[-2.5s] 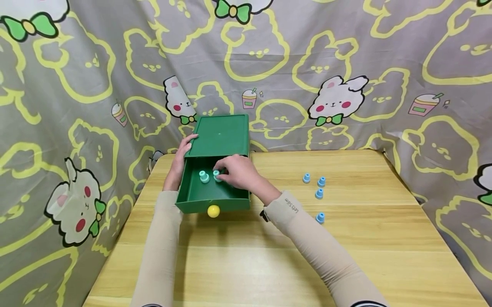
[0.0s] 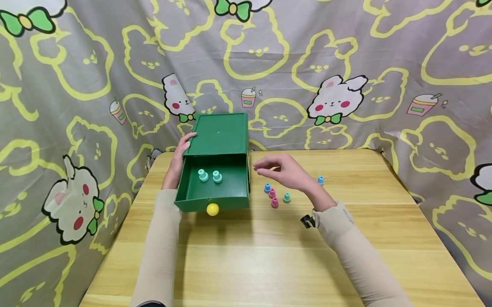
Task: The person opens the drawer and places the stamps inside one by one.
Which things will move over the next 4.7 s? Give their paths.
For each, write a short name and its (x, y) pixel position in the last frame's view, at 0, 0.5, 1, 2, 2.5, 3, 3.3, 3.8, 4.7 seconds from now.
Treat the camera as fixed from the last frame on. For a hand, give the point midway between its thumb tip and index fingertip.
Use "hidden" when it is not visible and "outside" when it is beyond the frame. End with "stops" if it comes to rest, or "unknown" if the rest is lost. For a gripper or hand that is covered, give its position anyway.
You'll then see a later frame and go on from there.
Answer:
mint green stamp: (287, 197) (287, 197) (287, 197) (286, 198) (285, 197) (285, 193) (284, 187) (282, 180) (262, 170)
right hand: (256, 171) (280, 182) (287, 189) (286, 199) (286, 196) (286, 192) (285, 187) (283, 179) (264, 168)

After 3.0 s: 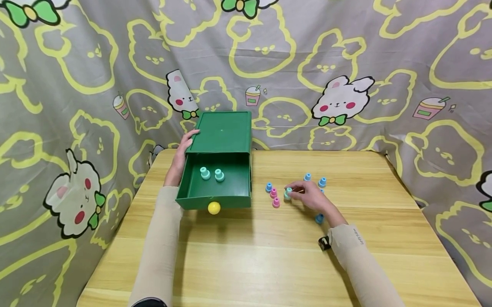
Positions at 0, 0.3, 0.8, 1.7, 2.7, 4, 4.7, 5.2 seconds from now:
mint green stamp: (288, 194) (287, 188) (286, 180) (266, 170) (241, 162) (232, 169) (231, 173) (231, 175)
right hand: (288, 192) (287, 187) (286, 179) (267, 168) (242, 160) (229, 167) (228, 172) (228, 174)

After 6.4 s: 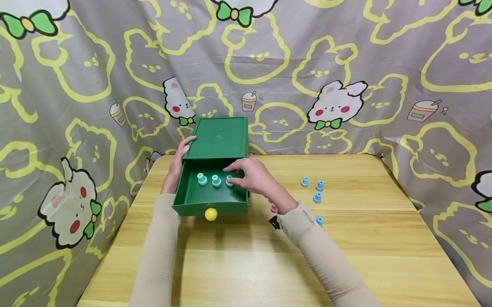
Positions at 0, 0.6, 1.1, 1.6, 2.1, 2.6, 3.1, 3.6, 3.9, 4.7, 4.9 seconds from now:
green drawer with yellow knob: (213, 188) (213, 188) (213, 188) (213, 188) (213, 188) (212, 189) (212, 189) (212, 187) (212, 186) (214, 180) (214, 178)
right hand: (225, 177) (226, 175) (221, 200) (216, 220) (214, 221) (205, 221) (204, 218) (204, 214) (204, 212) (207, 199) (207, 197)

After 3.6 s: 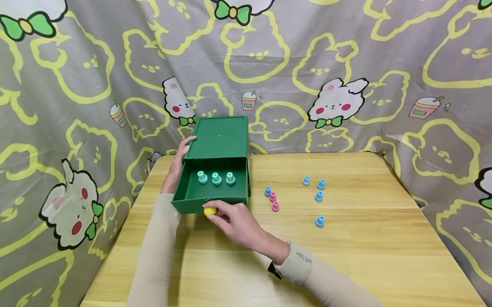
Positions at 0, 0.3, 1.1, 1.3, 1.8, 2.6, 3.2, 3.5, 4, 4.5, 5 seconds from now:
green drawer with yellow knob: (212, 187) (213, 186) (214, 179) (214, 178) (215, 174) (215, 171) stops
right hand: (204, 214) (205, 212) (207, 199) (207, 197) (207, 188) (210, 177) (211, 172) (211, 170) (212, 171) (221, 178) (216, 185)

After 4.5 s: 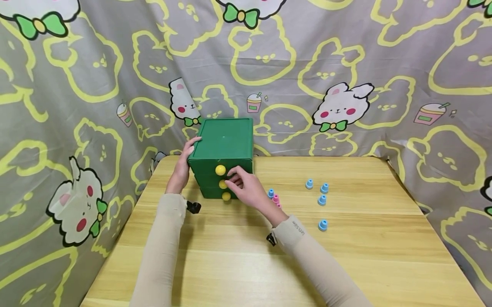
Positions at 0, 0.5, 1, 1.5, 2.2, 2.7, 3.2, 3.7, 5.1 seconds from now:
green drawer with yellow knob: (223, 182) (223, 182) (223, 183) (222, 184) (223, 186) (223, 188) (222, 189) (222, 191) (221, 193)
right hand: (225, 179) (221, 186) (219, 185) (220, 187) (219, 193) (218, 198) (217, 202) (217, 206) (216, 212)

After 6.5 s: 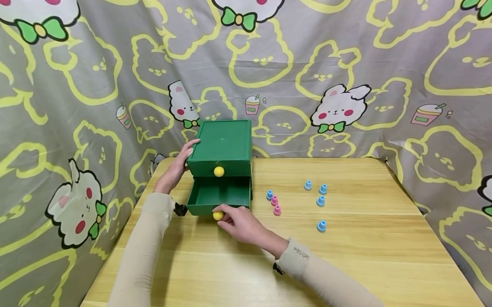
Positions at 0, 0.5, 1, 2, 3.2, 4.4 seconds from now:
green drawer with yellow knob: (220, 169) (220, 169) (220, 169) (220, 169) (222, 169) (231, 170)
green drawer with yellow knob: (220, 197) (220, 196) (220, 196) (220, 196) (223, 196) (231, 198)
pink stamp: (277, 211) (277, 211) (277, 211) (276, 209) (269, 202) (262, 187)
green drawer cabinet: (221, 154) (221, 154) (221, 154) (221, 154) (225, 154) (233, 155)
left hand: (194, 144) (194, 144) (195, 144) (195, 143) (198, 143) (206, 144)
right hand: (214, 219) (231, 210) (268, 195) (275, 209) (270, 201) (260, 187)

